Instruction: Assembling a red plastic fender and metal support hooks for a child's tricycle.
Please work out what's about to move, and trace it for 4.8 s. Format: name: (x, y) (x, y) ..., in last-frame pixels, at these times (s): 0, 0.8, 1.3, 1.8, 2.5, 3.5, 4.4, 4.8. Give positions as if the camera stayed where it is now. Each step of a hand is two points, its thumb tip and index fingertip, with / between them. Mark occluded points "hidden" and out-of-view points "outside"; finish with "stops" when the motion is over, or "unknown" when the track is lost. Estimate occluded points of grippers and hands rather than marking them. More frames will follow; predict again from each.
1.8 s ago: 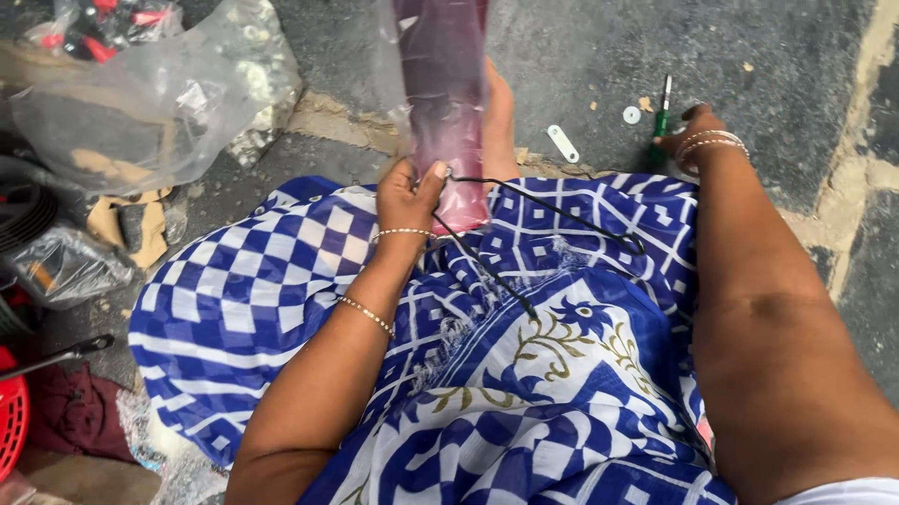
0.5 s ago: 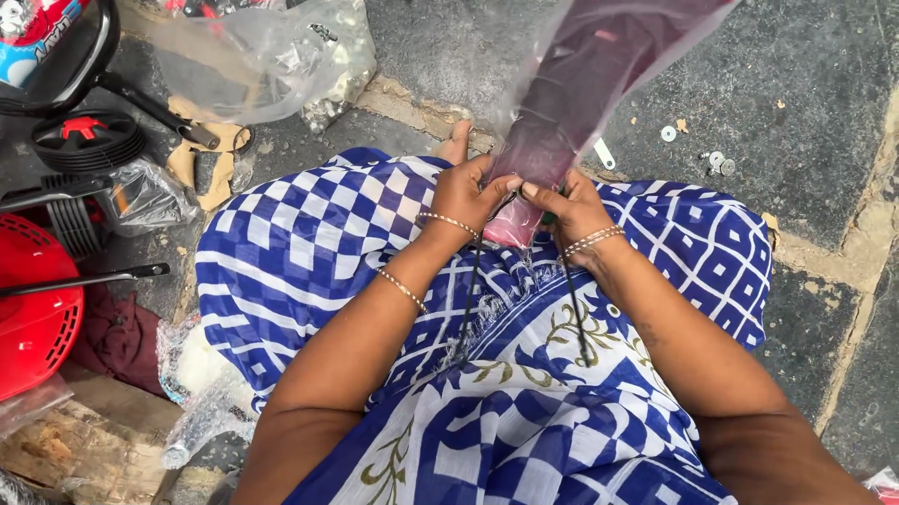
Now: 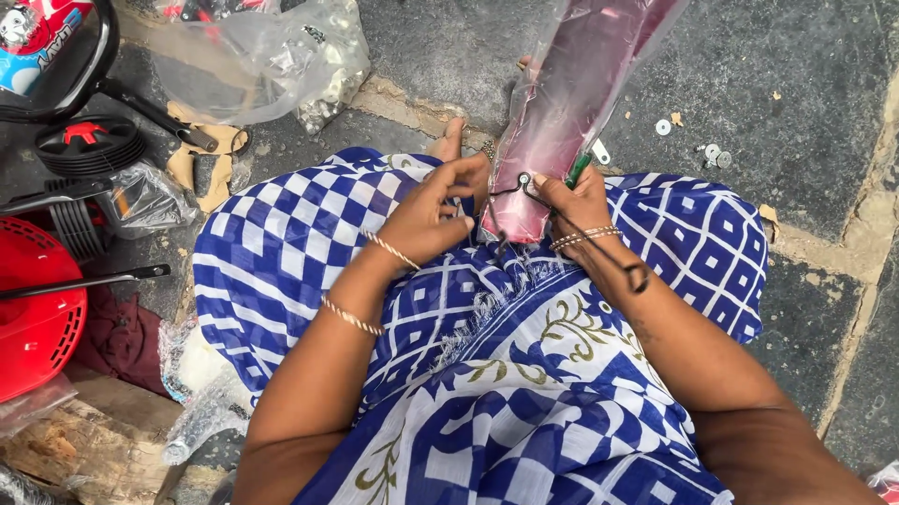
red plastic fender in clear wrap: (570, 98) (582, 94) (554, 95) (506, 121) (512, 118) (519, 119) (531, 111) (513, 118)
black wire support with hooked ends: (548, 236) (465, 252) (405, 186) (415, 171) (435, 175) (429, 169) (415, 145) (422, 156)
green-handled screwdriver: (579, 168) (570, 180) (576, 178) (607, 199) (592, 227) (590, 227) (580, 240) (591, 239)
left hand: (477, 226)/(489, 162) (504, 230)/(517, 182) (536, 248)/(518, 182) (492, 218)/(498, 209) (496, 219)/(505, 204) (500, 223)/(508, 214) (501, 224)/(506, 208) (497, 219)/(503, 207)
right hand: (536, 177)/(540, 156) (527, 183)/(536, 166) (528, 196)/(541, 180) (612, 206)/(587, 183) (613, 242)/(592, 215) (611, 248)/(585, 216) (592, 247)/(578, 242) (604, 256)/(589, 222)

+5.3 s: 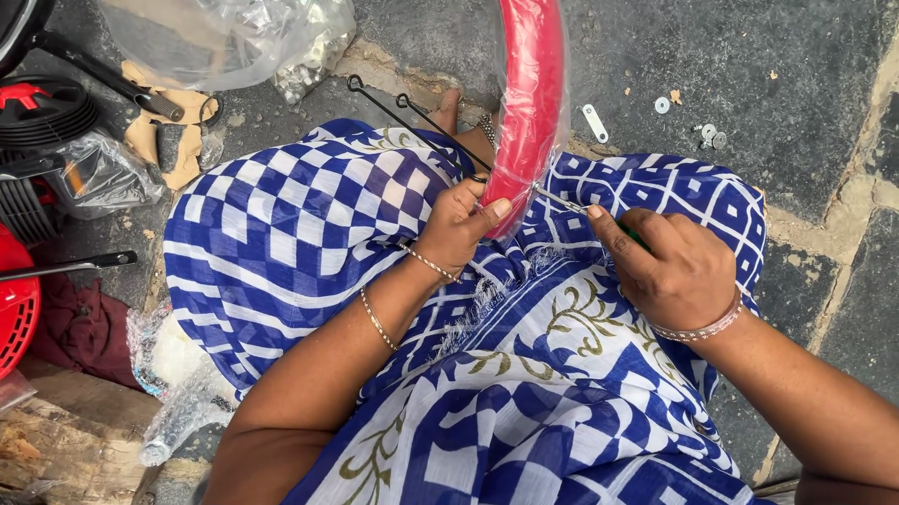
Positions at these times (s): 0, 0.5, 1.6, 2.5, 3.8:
red plastic fender in clear wrap: (532, 95) (477, 75) (531, 87) (554, 82) (536, 98)
black wire support with hooked ends: (426, 133) (395, 147) (443, 135) (427, 109) (448, 128)
green-handled screwdriver: (597, 217) (673, 187) (613, 214) (612, 220) (622, 215)
left hand: (507, 205)/(514, 192) (473, 211)/(483, 195) (508, 191)/(515, 178) (513, 201)/(518, 185) (516, 206)/(526, 192)
right hand: (615, 238)/(584, 209) (667, 219)/(669, 186) (613, 233)/(605, 201) (607, 232)/(600, 206) (642, 246)/(611, 211)

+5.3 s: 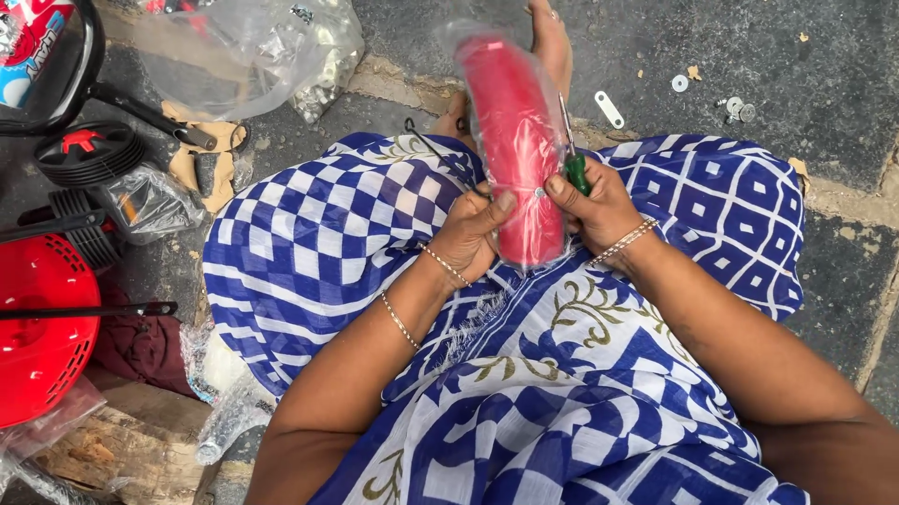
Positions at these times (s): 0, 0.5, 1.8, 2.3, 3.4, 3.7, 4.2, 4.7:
red plastic fender in clear wrap: (517, 133) (514, 107) (510, 109) (513, 112) (515, 114) (508, 108) (512, 115) (514, 115)
black wire support with hooked ends: (455, 157) (442, 153) (419, 153) (428, 154) (422, 152) (415, 150) (425, 156) (426, 156)
green-handled screwdriver: (573, 160) (577, 168) (587, 223) (598, 219) (591, 226) stops
left hand: (515, 201)/(526, 183) (517, 205)/(521, 185) (517, 206)/(517, 201) (521, 205)/(521, 195) (522, 209)/(521, 205) stops
right hand: (552, 180)/(550, 183) (578, 180)/(570, 163) (586, 237)/(578, 210) (601, 228)/(584, 221) (591, 244)/(589, 219) (593, 229)/(585, 221) (607, 238)/(587, 216) (617, 243)/(580, 220)

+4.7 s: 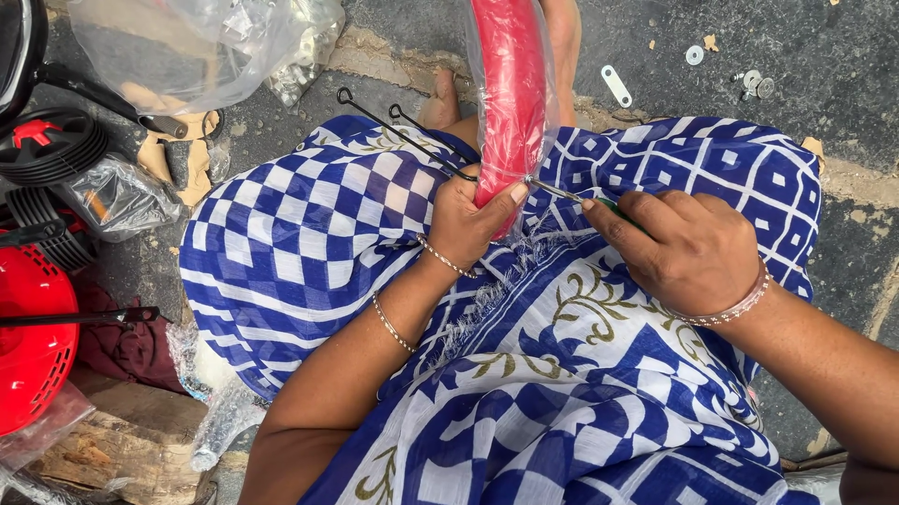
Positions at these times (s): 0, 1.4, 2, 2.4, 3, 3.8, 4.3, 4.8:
black wire support with hooked ends: (421, 139) (420, 135) (412, 129) (404, 128) (419, 136) (424, 135) (424, 138) (400, 124)
right hand: (624, 229)/(585, 206) (620, 239)/(581, 209) (616, 236)/(578, 208) (592, 216)/(585, 201) (610, 232)/(581, 205) (603, 222)/(602, 197) (613, 237)/(585, 212) (588, 229)/(586, 204)

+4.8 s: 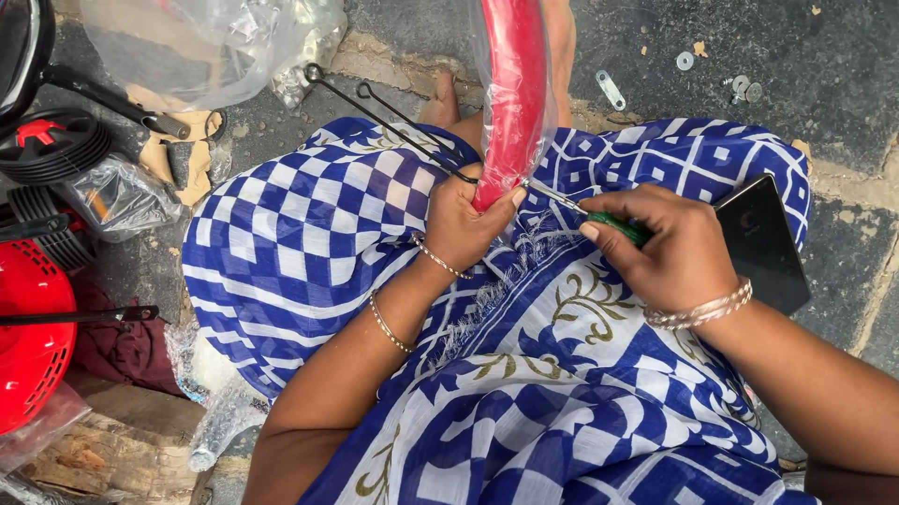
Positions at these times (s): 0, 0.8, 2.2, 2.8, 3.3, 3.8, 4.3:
red plastic fender in clear wrap: (517, 90) (514, 89) (531, 90) (675, 91) (682, 83) (685, 77) (600, 76)
black wire support with hooked ends: (403, 126) (422, 134) (421, 126) (495, 109) (467, 134) (444, 144) (396, 114)
green-handled screwdriver: (594, 217) (597, 210) (637, 215) (627, 208) (622, 206) (621, 198) (619, 145)
left hand: (523, 191)/(517, 189) (520, 189)/(519, 187) (533, 195)/(530, 187) (507, 200)/(517, 178) (496, 187)/(501, 171) (495, 190)/(510, 165) (498, 187)/(501, 164)
right hand: (586, 232)/(584, 207) (622, 240)/(585, 211) (627, 236)/(618, 214) (640, 153)/(626, 174) (619, 156)/(622, 199) (607, 160)/(609, 192) (606, 140)/(583, 135)

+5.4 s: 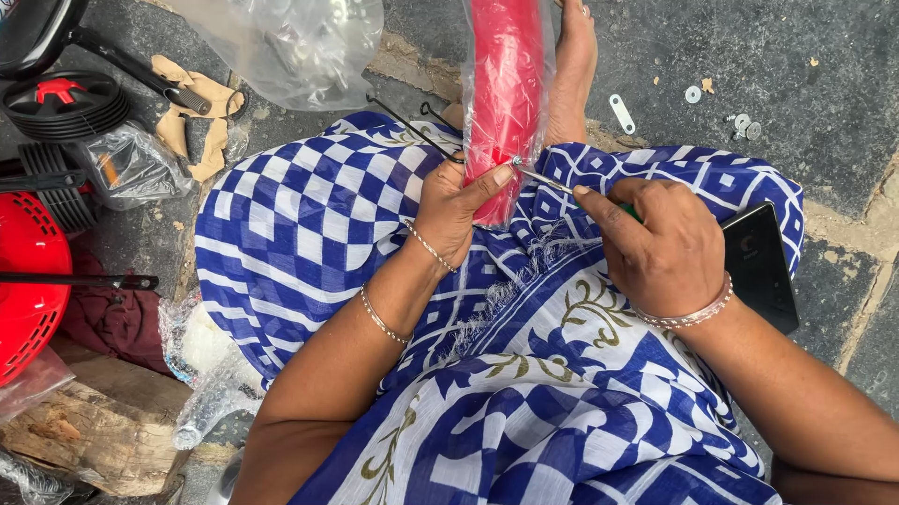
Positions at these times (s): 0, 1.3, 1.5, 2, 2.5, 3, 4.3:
red plastic fender in clear wrap: (507, 87) (519, 94) (520, 93) (522, 95) (527, 95) (512, 94) (565, 106)
green-handled screwdriver: (597, 201) (587, 203) (589, 208) (601, 201) (596, 212) (579, 218) (770, 260)
left hand: (505, 172)/(507, 156) (512, 181)/(509, 162) (515, 182)/(512, 162) (517, 184)/(517, 163) (520, 189)/(519, 170) (518, 186)/(518, 170) (545, 198)/(553, 175)
right hand: (613, 214)/(579, 189) (613, 224)/(573, 193) (610, 231)/(578, 201) (624, 227)/(591, 196) (614, 246)/(586, 206) (579, 233)/(583, 208) (799, 284)/(829, 251)

